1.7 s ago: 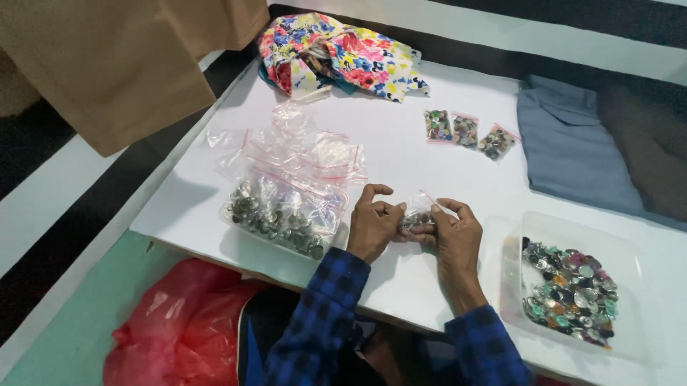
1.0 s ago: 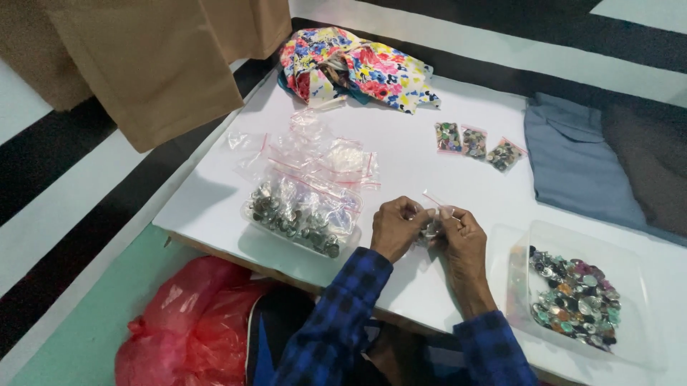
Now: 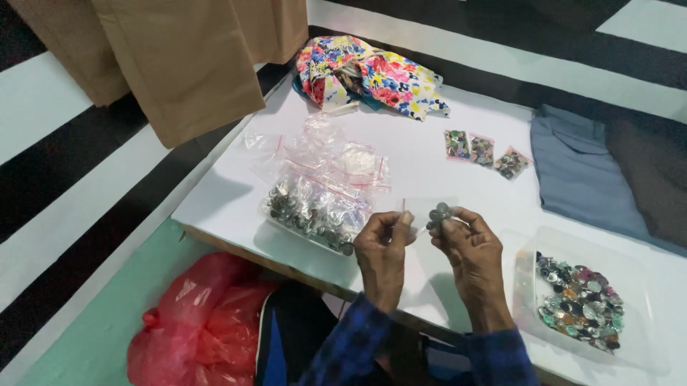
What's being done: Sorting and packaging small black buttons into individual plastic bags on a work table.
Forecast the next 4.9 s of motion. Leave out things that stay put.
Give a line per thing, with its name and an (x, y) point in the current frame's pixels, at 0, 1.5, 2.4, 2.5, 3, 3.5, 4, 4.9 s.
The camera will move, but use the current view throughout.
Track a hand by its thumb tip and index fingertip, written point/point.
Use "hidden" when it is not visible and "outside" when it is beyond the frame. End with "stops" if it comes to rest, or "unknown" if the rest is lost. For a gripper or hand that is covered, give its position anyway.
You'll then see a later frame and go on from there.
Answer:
small clear zip bag of dark buttons: (429, 218) (351, 212) stops
left hand: (407, 216)/(406, 221) (365, 232)/(347, 215) (582, 296)/(603, 291) (568, 294)/(585, 287) (546, 286)/(576, 281) (569, 262)/(593, 265) (555, 270)/(574, 263) (556, 269)/(584, 259)
right hand: (447, 224)/(450, 211) (359, 213)/(353, 187) (619, 310)/(604, 304) (611, 316)/(592, 309) (619, 308)/(597, 297) (626, 310)/(589, 307) (607, 307)/(583, 301) (569, 292)/(561, 290)

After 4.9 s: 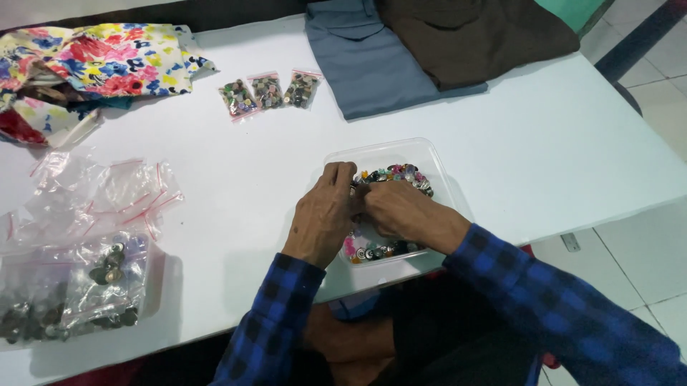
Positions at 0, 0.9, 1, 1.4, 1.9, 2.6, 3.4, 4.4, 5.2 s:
small black button: hidden hidden hidden (354, 186) (358, 184) (249, 259) (248, 253) (261, 254) (261, 254)
small black button: hidden hidden hidden (365, 185) (365, 185) (250, 266) (254, 252) hidden (268, 253)
left hand: (340, 201)/(357, 176) (353, 197)/(359, 195) (352, 193)/(359, 178) (350, 188)/(357, 181) (356, 193)/(360, 182) (246, 264)/(243, 257) (248, 260)/(244, 248) (336, 207)/(344, 191) (334, 203)/(338, 191)
right hand: (368, 210)/(364, 210) (373, 200)/(370, 193) (376, 216)/(372, 209) (381, 191)/(371, 181) (375, 191)/(368, 180) (261, 267)/(251, 264) (257, 260)/(254, 242) (372, 226)/(352, 233) (372, 215)/(365, 216)

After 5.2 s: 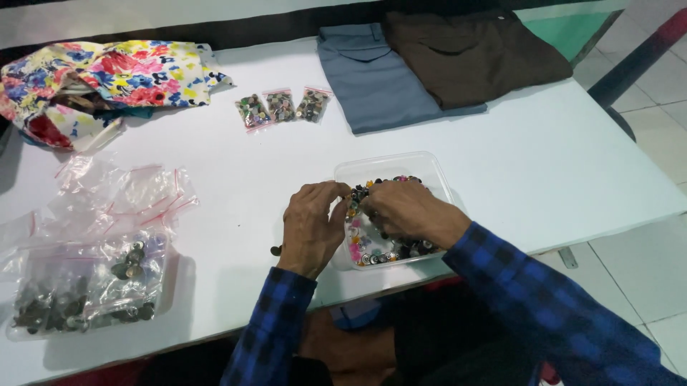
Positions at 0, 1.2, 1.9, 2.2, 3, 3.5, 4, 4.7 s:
left hand: (345, 203)/(350, 192) (341, 201)/(354, 188) (347, 196)/(355, 188) (349, 199)/(355, 188) (357, 211)/(363, 207) (354, 202)/(360, 195) stops
right hand: (380, 217)/(373, 218) (379, 196)/(372, 195) (383, 193)/(375, 184) (381, 206)/(374, 204) (381, 200)/(373, 192) (410, 205)/(385, 200) (415, 219)/(387, 224) (402, 241)/(383, 254)

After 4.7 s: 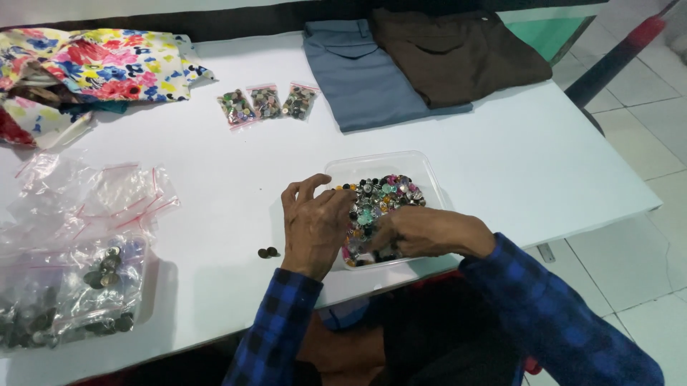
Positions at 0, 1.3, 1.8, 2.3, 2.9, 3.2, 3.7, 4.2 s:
left hand: (348, 204)/(355, 199) (346, 206)/(353, 200) (347, 207)/(354, 201) (349, 204)/(355, 199) (347, 204)/(354, 199) (347, 202)/(352, 197) (345, 199)/(349, 195) (328, 207)/(332, 202)
right hand: (395, 241)/(375, 254) (379, 225)/(376, 221) (376, 206)/(370, 208) (387, 225)/(377, 223) (384, 204)/(375, 197) (382, 217)/(370, 214) (366, 207)/(358, 205) (353, 204)/(345, 196)

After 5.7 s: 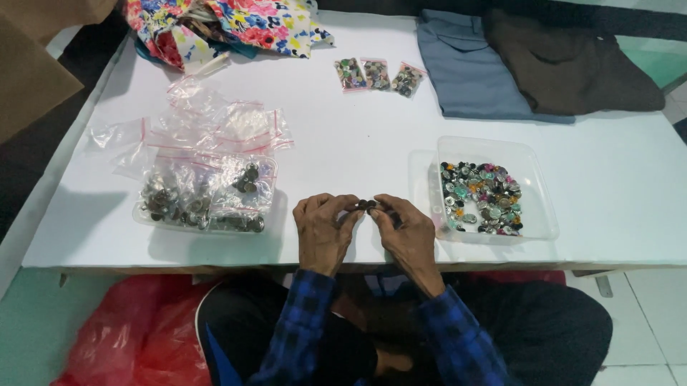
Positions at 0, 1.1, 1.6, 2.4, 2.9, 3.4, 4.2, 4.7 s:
small black button: (360, 206) (362, 214) (368, 212) (368, 210) stops
left hand: (362, 215)/(358, 204) (363, 224)/(359, 208) (365, 221)/(364, 205) (370, 217)/(366, 201) (389, 217)/(384, 193) (464, 202)/(465, 196) (463, 200)/(466, 195) (476, 199)/(483, 188)
right hand: (373, 214)/(377, 199) (378, 220)/(378, 203) (383, 219)/(381, 202) (386, 213)/(385, 198) (463, 220)/(470, 205) (492, 188)/(479, 178) (477, 200)/(468, 195) (498, 191)/(483, 188)

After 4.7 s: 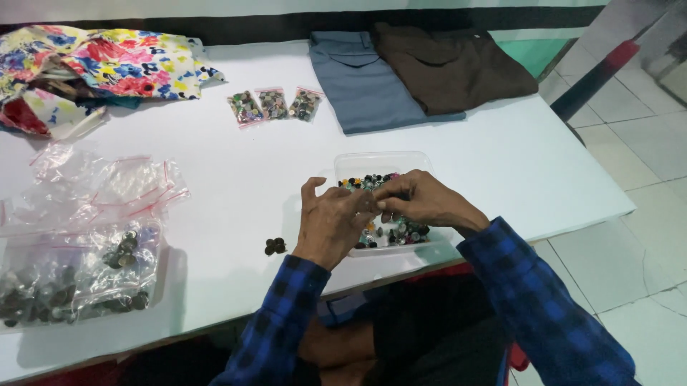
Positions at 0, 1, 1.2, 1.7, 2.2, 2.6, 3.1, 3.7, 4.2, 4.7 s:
small black button: hidden hidden hidden hidden hidden hidden hidden (355, 212) (257, 265) (253, 257)
small black button: hidden hidden hidden hidden hidden hidden hidden (365, 209) (266, 265) (268, 254)
left hand: (368, 216)/(371, 204) (366, 207)/(372, 204) (367, 208)/(373, 203) (366, 209)/(372, 204) (366, 209)/(372, 202) (366, 209)/(371, 204) (367, 209)/(372, 204) (351, 219)/(353, 214) (259, 271)/(254, 266) (256, 264)/(246, 250)
right hand: (386, 205)/(374, 204) (392, 206)/(381, 197) (384, 208)/(377, 203) (376, 214)/(372, 208) (400, 230)/(393, 222) (399, 205)/(390, 202) (391, 205)/(381, 201) (375, 214)/(367, 200) (272, 272)/(270, 261) (274, 263)/(277, 237)

